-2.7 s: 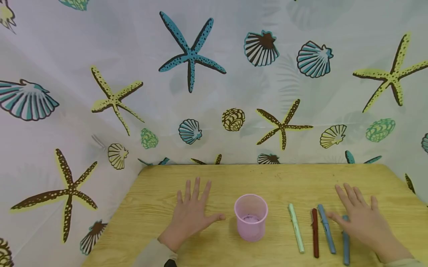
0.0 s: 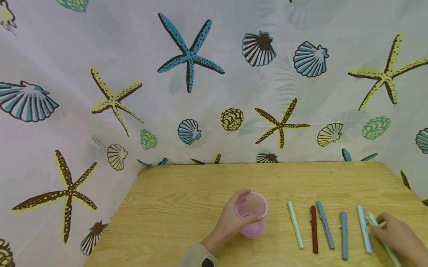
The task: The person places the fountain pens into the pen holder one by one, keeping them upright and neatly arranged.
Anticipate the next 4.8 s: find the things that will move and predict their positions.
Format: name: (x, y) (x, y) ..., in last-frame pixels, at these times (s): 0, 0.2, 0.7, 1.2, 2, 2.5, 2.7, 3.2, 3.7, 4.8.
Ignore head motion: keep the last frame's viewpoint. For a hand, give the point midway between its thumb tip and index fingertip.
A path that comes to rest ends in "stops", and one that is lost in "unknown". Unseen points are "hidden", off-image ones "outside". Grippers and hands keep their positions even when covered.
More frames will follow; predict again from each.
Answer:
pale green fountain pen: (385, 240) (383, 237) (371, 228) (352, 218) (331, 207) (315, 200) (312, 197) (298, 190) (285, 185) (262, 193)
right hand: (345, 216) (343, 212) (334, 200) (318, 193) (302, 184) (293, 180) (290, 179) (279, 173) (266, 170) (247, 177)

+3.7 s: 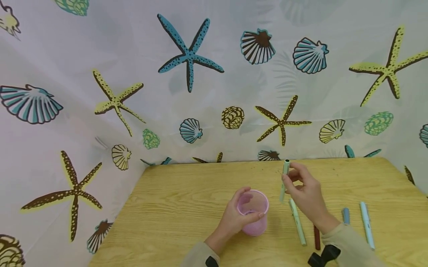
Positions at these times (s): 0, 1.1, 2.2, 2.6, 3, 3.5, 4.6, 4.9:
pale green fountain pen: (284, 182) (263, 190) (257, 203) stops
right hand: (266, 167) (247, 175) (254, 182) (260, 183) (265, 183) (275, 185) (297, 186) (307, 187)

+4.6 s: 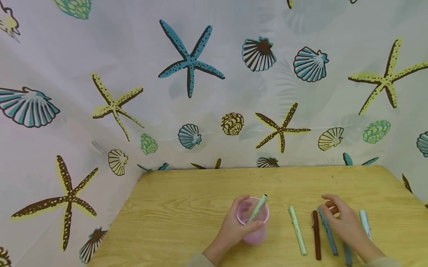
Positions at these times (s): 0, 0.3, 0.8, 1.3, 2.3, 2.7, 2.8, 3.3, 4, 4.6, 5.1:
light blue fountain pen: (366, 226) (366, 226) (366, 226) (366, 226) (371, 235) (372, 234) (373, 234) (377, 234) (374, 227) (359, 221) (346, 218)
right hand: (298, 193) (307, 194) (321, 196) (336, 200) (335, 213) (335, 215) (336, 215) (337, 208) (329, 198) (317, 190) (305, 187)

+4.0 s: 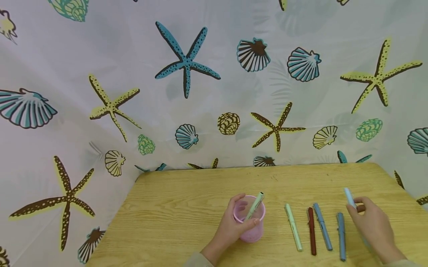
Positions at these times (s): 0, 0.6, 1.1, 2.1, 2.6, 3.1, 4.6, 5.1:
light blue fountain pen: (356, 217) (339, 208) (323, 202) (276, 195) (264, 191) (262, 195) (257, 205) (257, 204)
right hand: (324, 195) (311, 188) (299, 184) (260, 181) (251, 178) (249, 181) (245, 191) (253, 189)

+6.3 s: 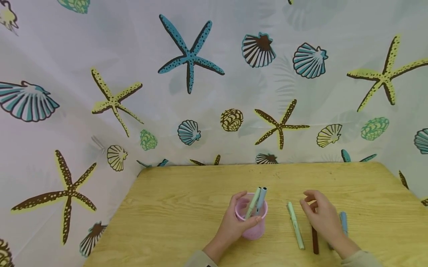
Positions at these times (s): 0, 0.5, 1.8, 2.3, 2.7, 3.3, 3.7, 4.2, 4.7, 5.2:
dark blue fountain pen: (344, 225) (344, 225) (344, 225) (351, 236) (347, 236) (352, 238) (353, 237) (354, 238) (352, 235) (349, 225)
right hand: (281, 190) (291, 193) (311, 203) (318, 209) (317, 210) (318, 215) (318, 214) (318, 211) (314, 204) (306, 196)

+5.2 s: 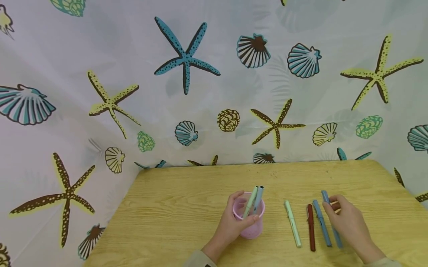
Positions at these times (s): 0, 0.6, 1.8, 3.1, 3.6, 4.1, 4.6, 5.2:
dark blue fountain pen: (332, 219) (316, 209) (281, 192) (264, 198) (260, 202) stops
right hand: (302, 194) (291, 187) (266, 178) (249, 185) (244, 190) (245, 191) (251, 192) (263, 192)

